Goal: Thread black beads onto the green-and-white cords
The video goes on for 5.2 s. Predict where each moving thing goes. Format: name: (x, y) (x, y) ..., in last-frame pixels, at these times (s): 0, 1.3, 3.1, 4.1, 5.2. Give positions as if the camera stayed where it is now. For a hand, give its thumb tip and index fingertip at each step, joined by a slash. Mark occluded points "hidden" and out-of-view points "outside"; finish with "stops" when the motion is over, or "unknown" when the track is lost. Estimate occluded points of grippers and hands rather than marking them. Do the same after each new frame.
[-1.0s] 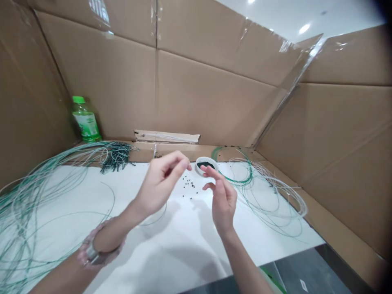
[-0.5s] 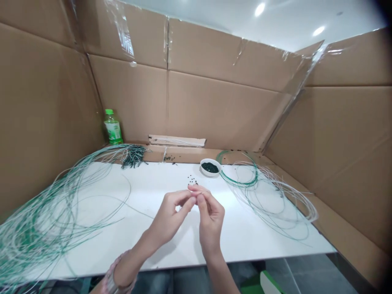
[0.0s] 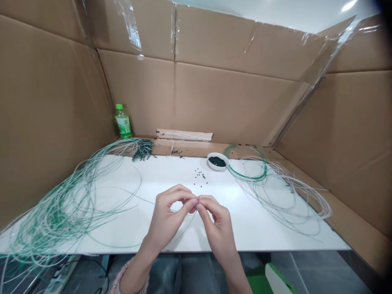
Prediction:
green-and-white cord pair: (175, 240) (186, 237) (194, 215) (181, 184) (174, 178)
black bead: hidden (194, 202) (209, 181) (195, 144) hidden
left hand: (197, 198)/(199, 206) (193, 198)/(194, 203) (196, 183)/(197, 186) (179, 132)/(182, 139) (177, 134)/(179, 140)
right hand: (197, 203)/(191, 214) (197, 204)/(191, 209) (211, 180)/(210, 183) (200, 146)/(197, 149) (188, 143)/(182, 143)

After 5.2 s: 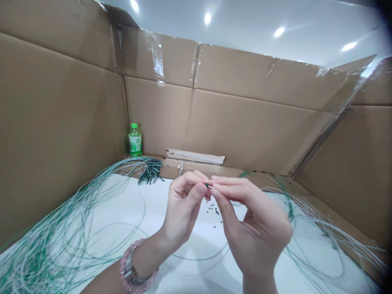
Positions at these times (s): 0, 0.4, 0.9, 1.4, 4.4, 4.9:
green-and-white cord pair: (202, 259) (201, 258) (200, 259) (200, 263) (230, 277) (214, 278)
left hand: (205, 183)/(207, 189) (205, 181)/(207, 190) (209, 185)/(209, 192) (210, 180)/(211, 189) (225, 187)/(217, 191) (217, 181)/(215, 180)
right hand: (216, 192)/(213, 197) (217, 191)/(213, 196) (217, 192)/(217, 197) (218, 186)/(215, 188) (244, 188)/(247, 192) (219, 190)/(221, 194)

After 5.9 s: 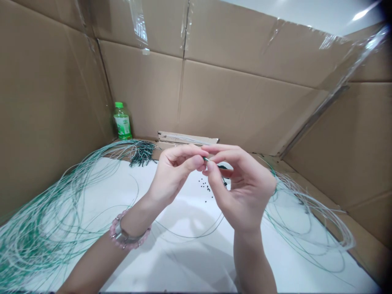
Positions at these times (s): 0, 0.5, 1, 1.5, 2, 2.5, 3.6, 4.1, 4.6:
green-and-white cord pair: (195, 237) (194, 239) (192, 247) (192, 247) (192, 238) (194, 239) (204, 231) (228, 240) (217, 240)
left hand: (208, 158)/(207, 156) (203, 160)/(207, 159) (201, 159)/(205, 156) (200, 160)/(207, 159) (199, 157)/(206, 159) (205, 159)/(207, 159) (213, 160)/(214, 163) unknown
right hand: (207, 167)/(210, 168) (208, 162)/(208, 168) (202, 163)/(203, 168) (206, 160)/(206, 165) (208, 166)/(206, 169) (210, 165)/(205, 170) (221, 161)/(221, 165) (233, 165)/(233, 171) (234, 159)/(236, 163)

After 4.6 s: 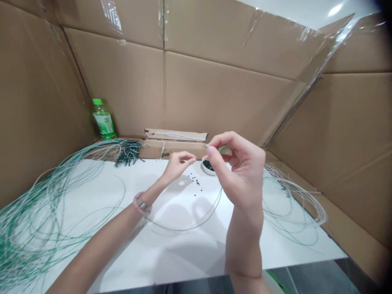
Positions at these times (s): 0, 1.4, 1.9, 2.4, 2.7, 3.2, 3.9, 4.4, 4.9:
green-and-white cord pair: (190, 229) (174, 232) (169, 231) (168, 236) (169, 236) (167, 242) (167, 235) stops
left hand: (201, 155)/(195, 161) (182, 157)/(187, 155) (181, 158)/(183, 157) (180, 157)/(182, 154) (182, 160)/(184, 158) (177, 161)/(182, 162) (180, 157)/(177, 165) (177, 158)/(178, 165) (174, 154)/(177, 163)
right hand: (209, 150)/(210, 153) (188, 160)/(183, 160) (182, 155)/(182, 158) (181, 153)/(184, 159) (184, 151)/(187, 156) (179, 154)/(182, 162) (186, 164)/(181, 168) (186, 161)/(179, 166) (183, 161)/(180, 161)

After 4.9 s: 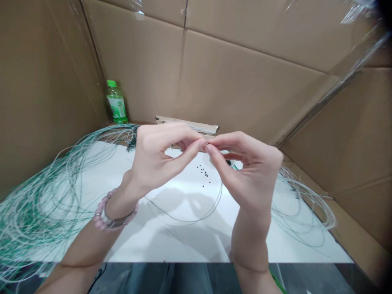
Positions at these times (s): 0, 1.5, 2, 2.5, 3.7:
green-and-white cord pair: (195, 220) (202, 220) (206, 221) (203, 220) (199, 224)
right hand: (210, 150)/(208, 150) (233, 133)/(232, 139) (228, 136)/(227, 143) (227, 139)/(226, 142) (216, 153)/(215, 154)

